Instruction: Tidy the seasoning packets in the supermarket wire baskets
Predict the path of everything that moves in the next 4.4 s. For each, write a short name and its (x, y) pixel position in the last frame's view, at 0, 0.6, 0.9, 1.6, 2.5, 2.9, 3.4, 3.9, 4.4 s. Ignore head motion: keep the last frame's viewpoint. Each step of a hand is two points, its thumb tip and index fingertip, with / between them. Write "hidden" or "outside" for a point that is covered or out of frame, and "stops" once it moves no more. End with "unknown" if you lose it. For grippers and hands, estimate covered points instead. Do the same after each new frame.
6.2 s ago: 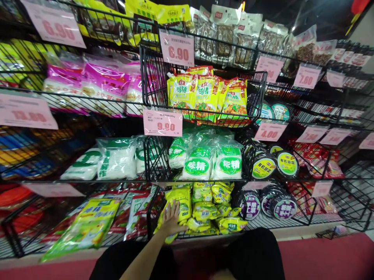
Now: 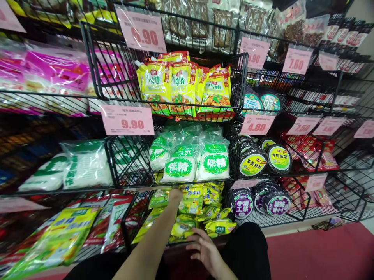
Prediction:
yellow chicken seasoning packet: (151, 223) (159, 224) (157, 227) (148, 232) (153, 226) (148, 232) (144, 231) (144, 231) (141, 241)
left hand: (184, 186)/(180, 190) (160, 230)/(164, 218) (147, 220)/(157, 213) (171, 197)/(162, 195) (162, 241)/(168, 216) (149, 221)/(158, 215) (168, 202)/(163, 197) (168, 204)/(166, 195) (151, 240)/(160, 236)
right hand: (200, 240)/(193, 230) (194, 242)/(187, 234) (195, 241)/(189, 233) (192, 243)/(187, 235) (186, 247)/(182, 238) (187, 247)/(182, 238) (189, 248)/(185, 238) (185, 251)/(182, 240) (185, 255)/(181, 244)

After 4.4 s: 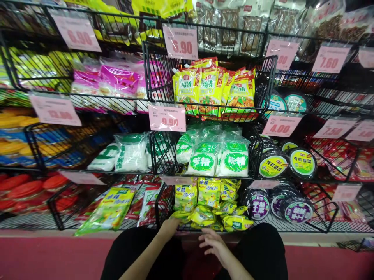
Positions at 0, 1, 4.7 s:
yellow chicken seasoning packet: (181, 217) (183, 202) (182, 203)
left hand: (175, 224)/(181, 223) (189, 217)/(184, 203) (223, 207)/(226, 209)

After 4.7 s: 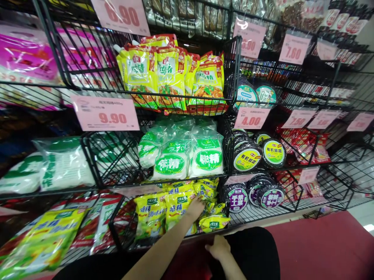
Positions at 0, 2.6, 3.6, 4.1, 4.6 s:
left hand: (201, 208)/(205, 208) (204, 191)/(204, 188) (207, 190)/(209, 186) (219, 186)/(212, 184) (215, 184)/(211, 185)

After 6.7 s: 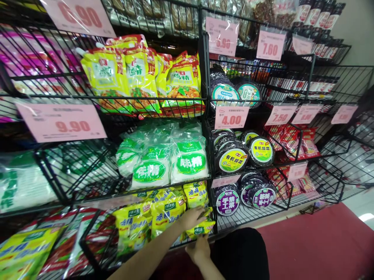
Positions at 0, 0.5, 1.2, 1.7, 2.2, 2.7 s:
small yellow seasoning packet: (200, 229) (200, 229) (202, 219) (199, 221) (197, 213) (198, 216)
left hand: (206, 218)/(206, 213) (194, 215)/(198, 217) (192, 206)/(195, 202) (197, 231)/(195, 223) (185, 213)/(186, 216) (191, 228)/(190, 228)
right hand: (188, 251)/(198, 236) (184, 263)/(205, 237) (192, 235)/(201, 215) (203, 242)/(204, 222) (200, 251)/(200, 220) (197, 256)/(202, 225)

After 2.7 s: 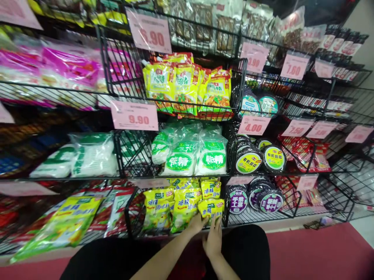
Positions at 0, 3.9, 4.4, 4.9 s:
large yellow-green seasoning bag: (61, 226) hidden (190, 233) (163, 211)
small yellow seasoning packet: (211, 208) (203, 214) stops
right hand: (210, 241)/(214, 216) (155, 262)/(147, 240) (178, 257)/(184, 240) (156, 216)/(163, 208)

